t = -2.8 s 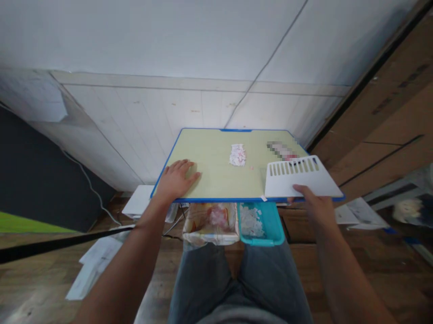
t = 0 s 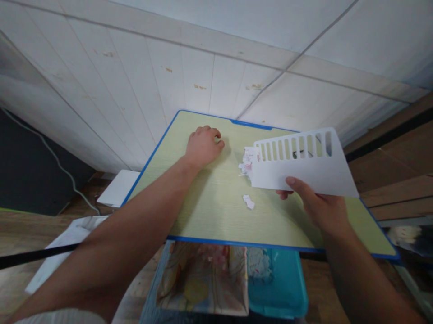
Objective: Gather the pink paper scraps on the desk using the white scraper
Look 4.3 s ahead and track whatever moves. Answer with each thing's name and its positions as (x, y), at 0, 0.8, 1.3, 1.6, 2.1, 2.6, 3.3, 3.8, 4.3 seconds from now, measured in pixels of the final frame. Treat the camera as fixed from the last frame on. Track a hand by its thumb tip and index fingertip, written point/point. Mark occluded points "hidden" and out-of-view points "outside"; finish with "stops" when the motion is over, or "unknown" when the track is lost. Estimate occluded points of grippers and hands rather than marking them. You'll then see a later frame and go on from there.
white slotted plastic scraper: (302, 164) (321, 184) (312, 189) (310, 192) (309, 198) (303, 205) (300, 207) (305, 208) (328, 192)
left hand: (219, 142)/(220, 139) (220, 141)/(221, 137) (218, 141)/(219, 136) (218, 141)/(220, 136) (221, 143)/(221, 137) (209, 151)/(207, 137) (199, 188)/(199, 171) stops
right hand: (283, 176)/(288, 192) (299, 191)/(298, 203) (293, 198)/(292, 220) (293, 204)/(298, 222) (294, 212)/(300, 230) (283, 216)/(287, 235) (280, 222)/(286, 246) (283, 224)/(289, 247) (305, 196)/(307, 205)

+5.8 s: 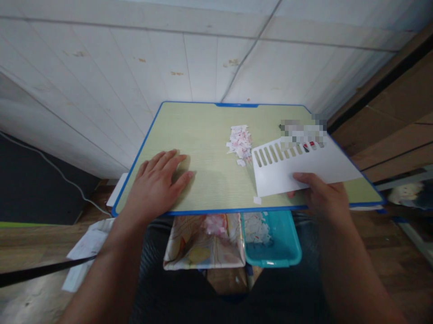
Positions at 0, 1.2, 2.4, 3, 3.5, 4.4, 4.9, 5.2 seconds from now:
white slotted plastic scraper: (302, 166) (298, 154) (298, 151) (299, 168) (294, 159) (284, 142) (285, 145) (285, 150)
white paper scrap: hidden (242, 163) (250, 176) (264, 207) hidden hidden hidden hidden
white paper scrap: hidden hidden hidden hidden (241, 162) (239, 168) (239, 173) (238, 177)
right hand: (288, 173)/(299, 176) (284, 164)/(290, 172) (281, 161)/(287, 171) (289, 173)/(298, 168) unknown

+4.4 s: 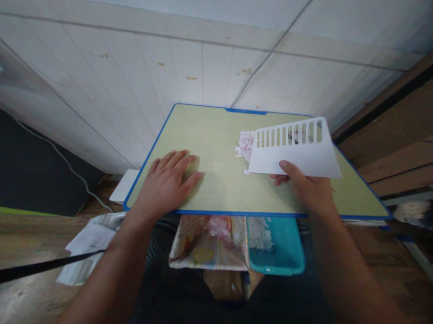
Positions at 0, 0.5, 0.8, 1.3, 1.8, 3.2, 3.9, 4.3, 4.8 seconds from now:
white slotted plastic scraper: (294, 149) (294, 152) (294, 157) (298, 158) (295, 164) (283, 156) (299, 171) (282, 184) (291, 179)
white paper scrap: (246, 172) (246, 176) (245, 181) (245, 184) (245, 190) (240, 175) stops
right hand: (276, 160)/(280, 173) (276, 164)/(281, 182) (277, 166)/(282, 185) (280, 168)/(285, 185) (280, 172)/(285, 190) (264, 170)/(266, 182) (282, 180)/(285, 199) (270, 194)/(275, 217) (274, 190)/(281, 214)

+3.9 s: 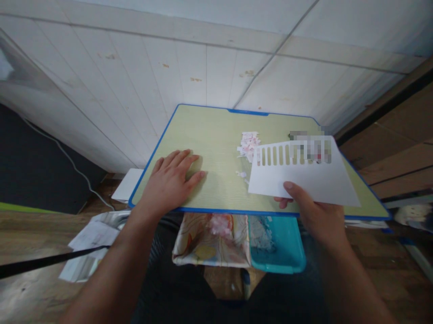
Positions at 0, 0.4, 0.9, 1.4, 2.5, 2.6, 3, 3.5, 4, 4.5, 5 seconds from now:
white slotted plastic scraper: (300, 171) (283, 184) (291, 179) (300, 167) (312, 177) (305, 171) (287, 154) (296, 162) (287, 169) (285, 152) (270, 152)
white paper scrap: (242, 175) (242, 175) (242, 175) (242, 175) (242, 175) (242, 175) (242, 174) (248, 181) (259, 199) hidden hidden
white paper scrap: hidden hidden hidden (247, 181) (268, 210) (269, 211) (270, 213) (270, 213) hidden hidden hidden
left hand: (199, 172)/(199, 158) (200, 171)/(198, 158) (200, 172)/(199, 158) (200, 172)/(199, 158) (200, 172)/(199, 158) (200, 172)/(199, 158) (200, 171)/(198, 158) (198, 166)/(196, 155) (194, 159)/(189, 150) (194, 159)/(190, 151) (196, 159)/(196, 148)
right hand: (282, 180)/(285, 199) (271, 193)/(275, 215) (275, 189)/(281, 213) (283, 176)/(284, 192) (295, 183)/(304, 191) unknown

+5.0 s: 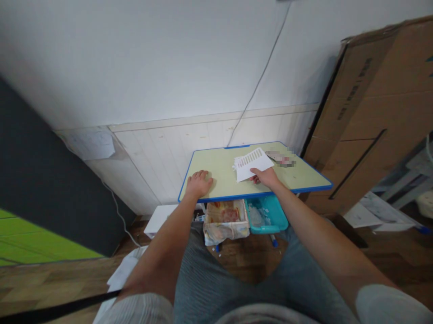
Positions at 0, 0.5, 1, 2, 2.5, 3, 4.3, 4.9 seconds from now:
white slotted plastic scraper: (252, 164) (271, 170) (272, 161) (254, 167) (253, 171) (269, 162) (261, 150) (271, 162)
left hand: (210, 179)/(208, 173) (208, 177)/(205, 173) (209, 177)/(205, 173) (210, 177)/(206, 173) (210, 177)/(205, 173) (210, 177)/(206, 173) (214, 160)/(213, 157) (219, 162)/(218, 158)
right hand: (248, 170)/(250, 168) (269, 173)/(272, 171) (263, 166)/(269, 166) (249, 174)/(253, 173) (248, 179)/(253, 176) (262, 164)/(266, 161) (254, 156)/(257, 161) (264, 170)/(268, 179)

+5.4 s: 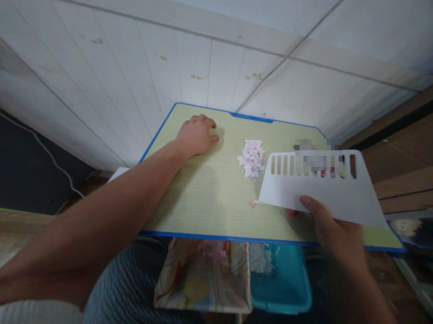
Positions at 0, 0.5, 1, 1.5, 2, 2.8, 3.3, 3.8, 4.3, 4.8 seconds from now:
white slotted plastic scraper: (319, 185) (329, 187) (304, 204) (298, 204) (322, 184) (272, 188) (335, 178) (309, 183) (294, 195) (325, 177)
pink paper scrap: (254, 203) (256, 196) (256, 196) (256, 196) (256, 196) (224, 229) hidden hidden hidden hidden
right hand: (299, 195)/(303, 209) (303, 194)/(302, 206) (284, 218)/(296, 212) (280, 221)/(289, 210) (297, 193)/(297, 201) (255, 206)/(268, 219) (304, 184)/(318, 179) (290, 193)/(296, 201) (278, 210)/(286, 213) (306, 183)/(320, 173)

